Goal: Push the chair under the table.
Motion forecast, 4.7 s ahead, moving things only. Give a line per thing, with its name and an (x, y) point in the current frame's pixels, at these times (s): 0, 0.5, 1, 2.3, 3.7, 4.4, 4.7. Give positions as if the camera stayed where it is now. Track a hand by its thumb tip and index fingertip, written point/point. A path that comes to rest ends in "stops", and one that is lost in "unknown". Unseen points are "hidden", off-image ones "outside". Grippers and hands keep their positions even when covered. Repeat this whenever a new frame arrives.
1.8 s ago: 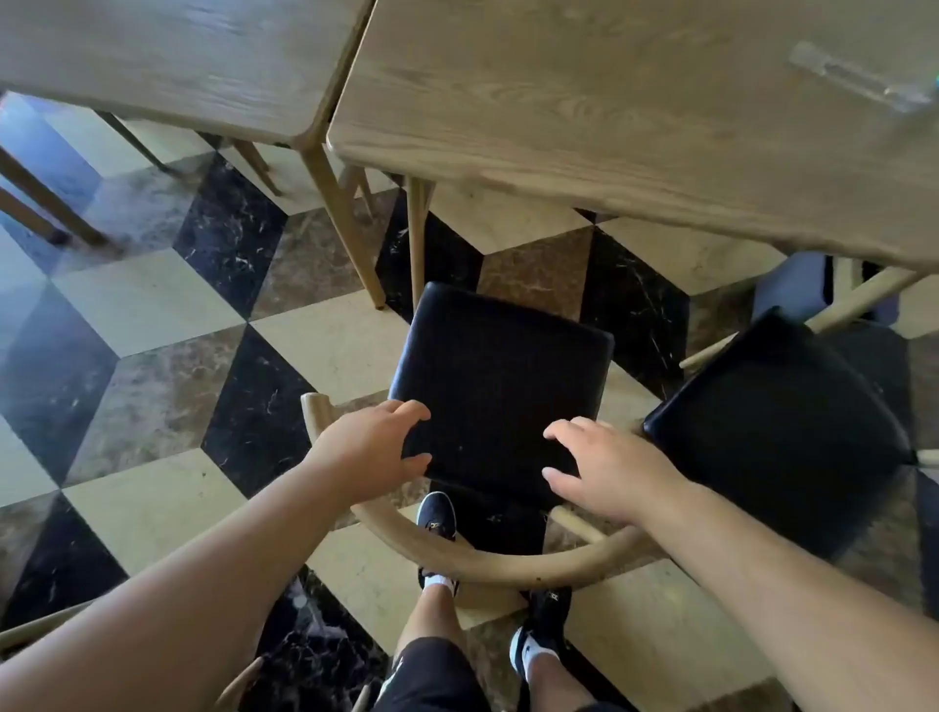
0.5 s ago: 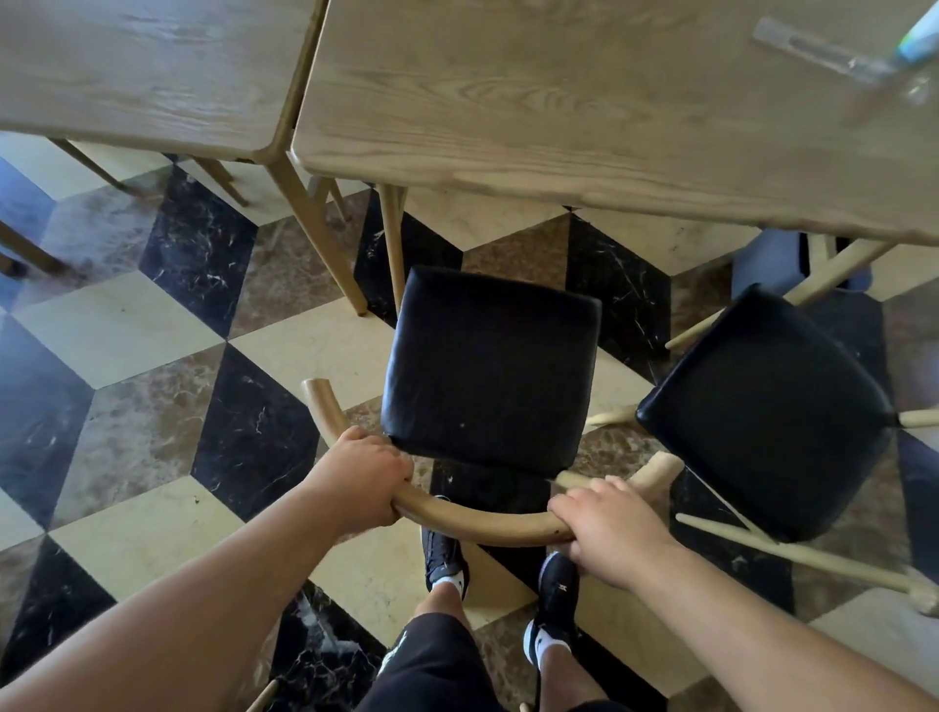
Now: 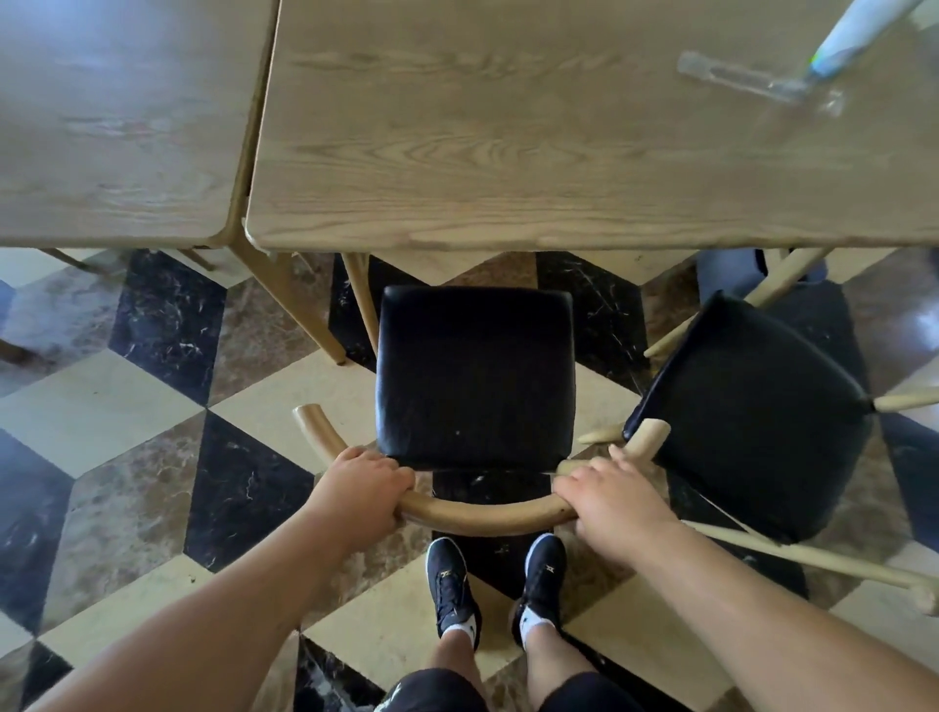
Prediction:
wooden chair with black seat: (477, 407) (488, 372) (480, 343) (439, 323) stops
wooden chair with black seat: (760, 423) (760, 423) (760, 423) (760, 423) (793, 418) (763, 340) (759, 320)
left hand: (401, 509)/(407, 490) (430, 450)/(432, 434) (418, 380)/(420, 369) (759, 276)/(749, 227) outside (863, 421)/(852, 397) (816, 382)/(806, 362)
right hand: (569, 515)/(559, 492) (591, 444)/(585, 433) (564, 381)/(565, 370) (922, 359)/outside outside outside/(934, 395) (898, 387)/(898, 373)

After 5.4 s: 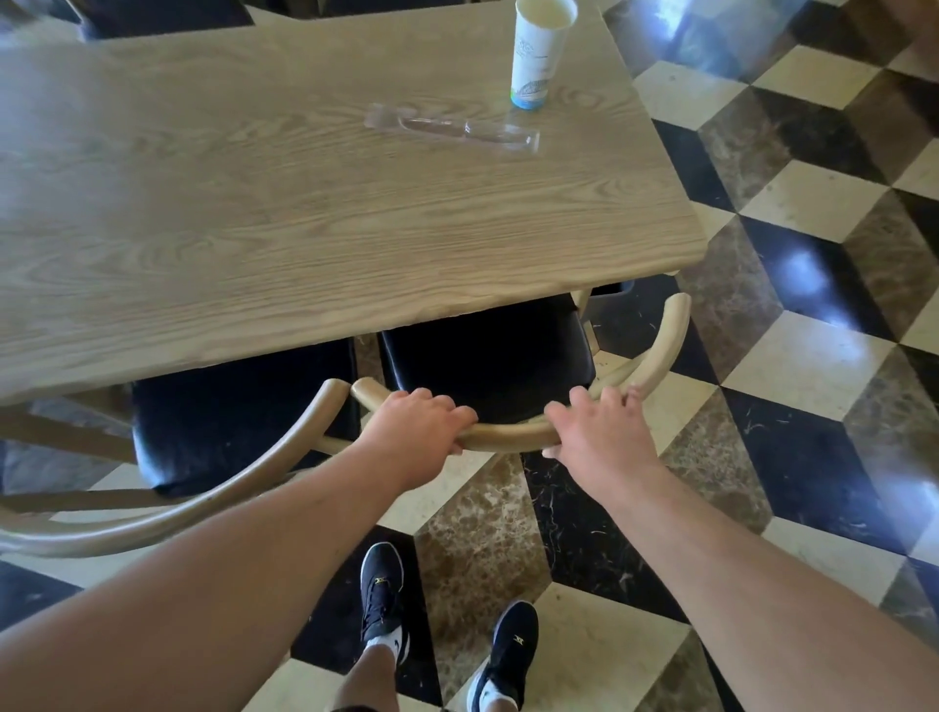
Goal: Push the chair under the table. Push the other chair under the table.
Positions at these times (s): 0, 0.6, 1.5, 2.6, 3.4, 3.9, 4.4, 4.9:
wooden chair with black seat: (227, 433) (209, 439) outside stops
wooden chair with black seat: (506, 367) (487, 364) stops
left hand: (463, 432)/(475, 408) (296, 449)/(291, 406) (496, 132)/(469, 28) unknown
right hand: (546, 450)/(563, 421) (448, 449)/(447, 410) (617, 163)/(686, 101) unknown

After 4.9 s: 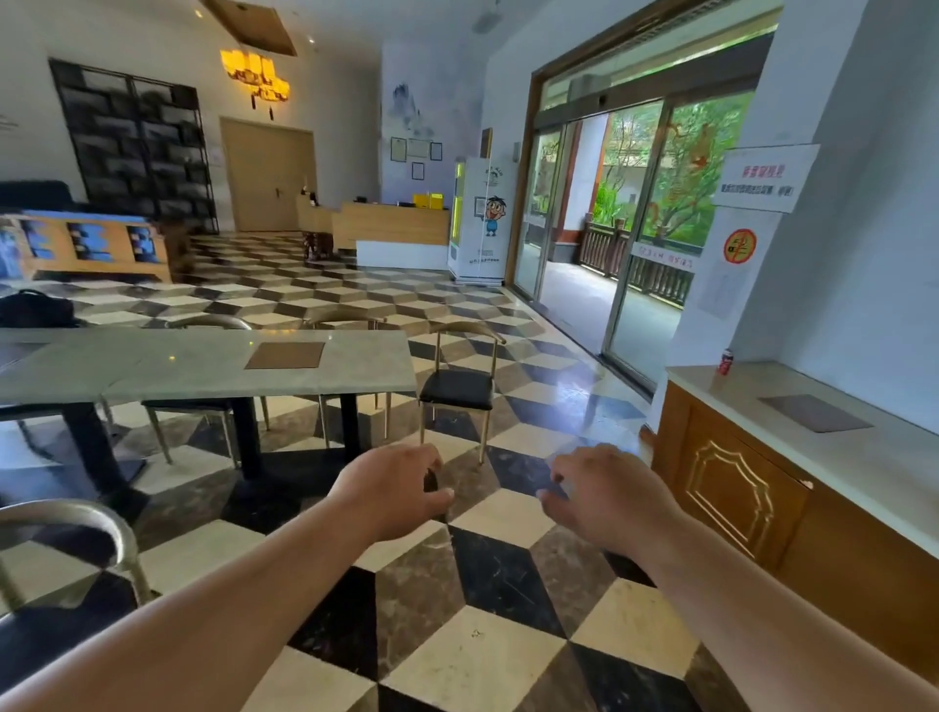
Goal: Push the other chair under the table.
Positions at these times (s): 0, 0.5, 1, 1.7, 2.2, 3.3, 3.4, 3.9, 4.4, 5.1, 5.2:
wooden chair with black seat: (62, 609) (62, 609) (62, 609) (62, 609) (62, 609) (62, 609) (62, 609) (62, 609) (19, 648) outside outside
left hand: (457, 487)/(442, 460) (354, 410)/(339, 403) (283, 384)/(262, 377) (201, 318)/(189, 317) (124, 311)/(100, 313) outside outside (14, 466)/(12, 485) (99, 504)/(93, 519) (54, 566)/(42, 590) (39, 575)/(29, 599)
right hand: (533, 491)/(552, 482) (421, 399)/(433, 398) (337, 360)/(340, 356) (256, 300)/(259, 297) (179, 292)/(178, 292) outside outside outside (23, 498)/(13, 514) outside outside

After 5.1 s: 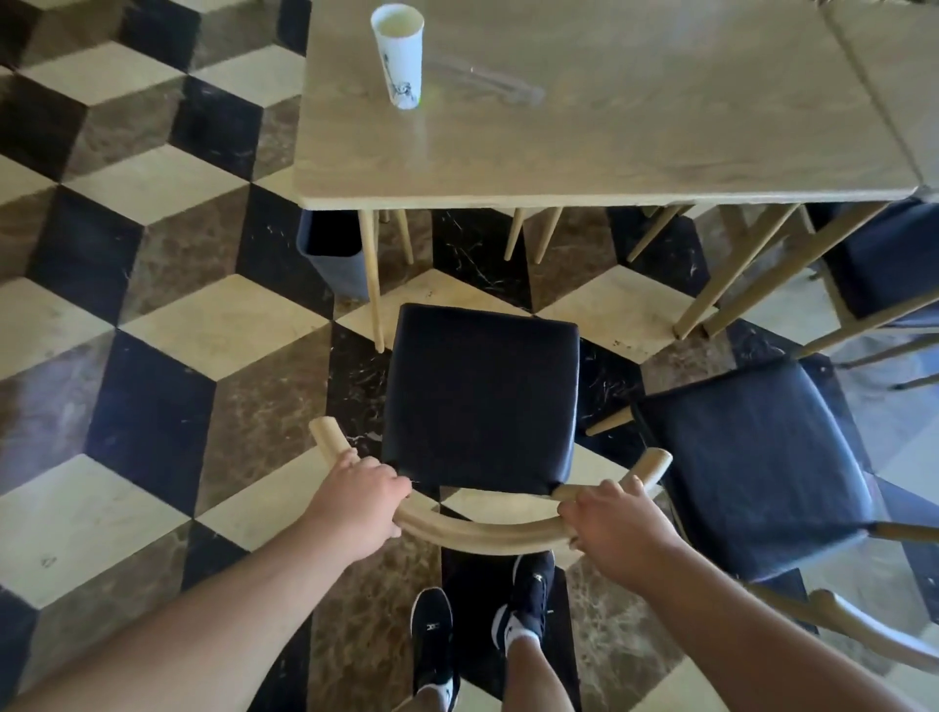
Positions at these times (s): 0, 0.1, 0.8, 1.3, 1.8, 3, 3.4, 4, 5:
wooden chair with black seat: (481, 426) (485, 413) (486, 321) (476, 308) (473, 295) stops
wooden chair with black seat: (763, 477) (763, 477) (763, 477) (763, 477) (763, 477) (760, 481) (755, 481) (727, 397) (693, 295)
left hand: (401, 523)/(404, 489) (411, 506)/(411, 474) (437, 358)/(433, 335) (436, 301)/(429, 281) (530, 269)/(522, 253) outside outside (842, 486)/(825, 459) (749, 316)/(743, 301)
right hand: (582, 534)/(572, 514) (584, 511)/(578, 492) (590, 344)/(584, 332) (590, 279)/(570, 268) (616, 263)/(617, 262) outside outside outside (835, 313)/(834, 296)

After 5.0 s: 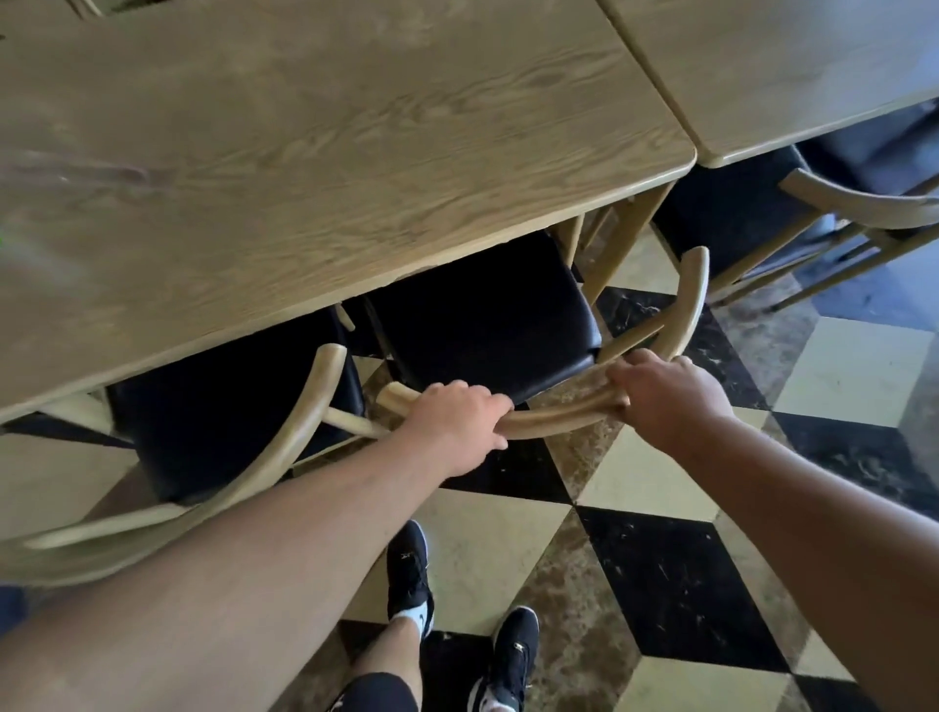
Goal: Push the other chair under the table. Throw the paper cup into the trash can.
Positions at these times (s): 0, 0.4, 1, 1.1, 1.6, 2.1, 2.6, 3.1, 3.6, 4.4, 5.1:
wooden chair with black seat: (220, 433) (220, 433) (234, 442) (237, 442) (234, 439) (250, 415) stops
wooden chair with black seat: (506, 335) (492, 310) (485, 316) (478, 317) (463, 325) (457, 354) stops
left hand: (510, 431)/(508, 401) (493, 382)/(489, 355) (311, 431)/(292, 408) (311, 431)/(294, 408) (314, 433)/(287, 413) (188, 445)/(120, 338) unknown
right hand: (604, 407)/(604, 374) (586, 363)/(589, 336) (443, 386)/(431, 360) (443, 384)/(430, 360) (394, 390)/(389, 349) (257, 414)/(299, 281) unknown

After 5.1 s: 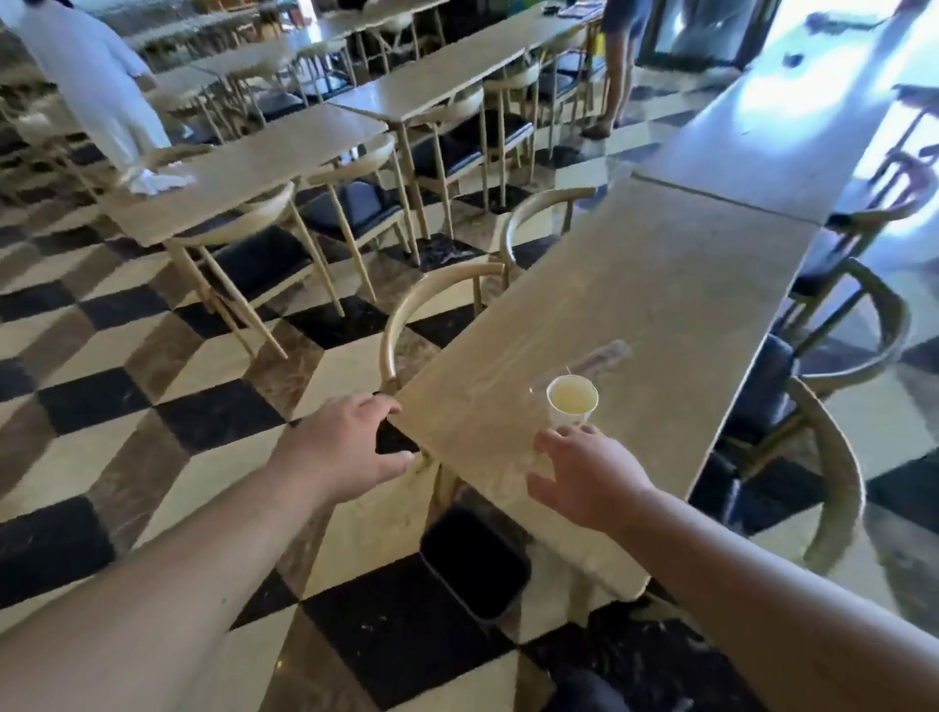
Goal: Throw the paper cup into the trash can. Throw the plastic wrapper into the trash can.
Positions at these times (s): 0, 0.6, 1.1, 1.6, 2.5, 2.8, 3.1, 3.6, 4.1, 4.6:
white paper cup: (571, 404) (571, 404) (571, 404) (574, 404) (453, 517) hidden hidden hidden (466, 497) (466, 497)
clear plastic wrapper: (587, 367) (587, 367) (587, 367) (587, 367) (587, 367) (587, 367) (587, 367) (571, 372) (504, 425) (444, 496)
left hand: (415, 446)/(398, 398) (493, 360)/(490, 323) (500, 376)/(511, 348) (492, 418)/(499, 385) stops
right hand: (524, 477)/(541, 449) (573, 402)/(601, 365) (550, 403)/(615, 381) (542, 408)/(586, 404) (444, 540)/(474, 521) (439, 488)/(447, 494) (511, 395)/(523, 395) (556, 374)/(592, 356) (492, 444)/(499, 437) (454, 515)/(454, 511)

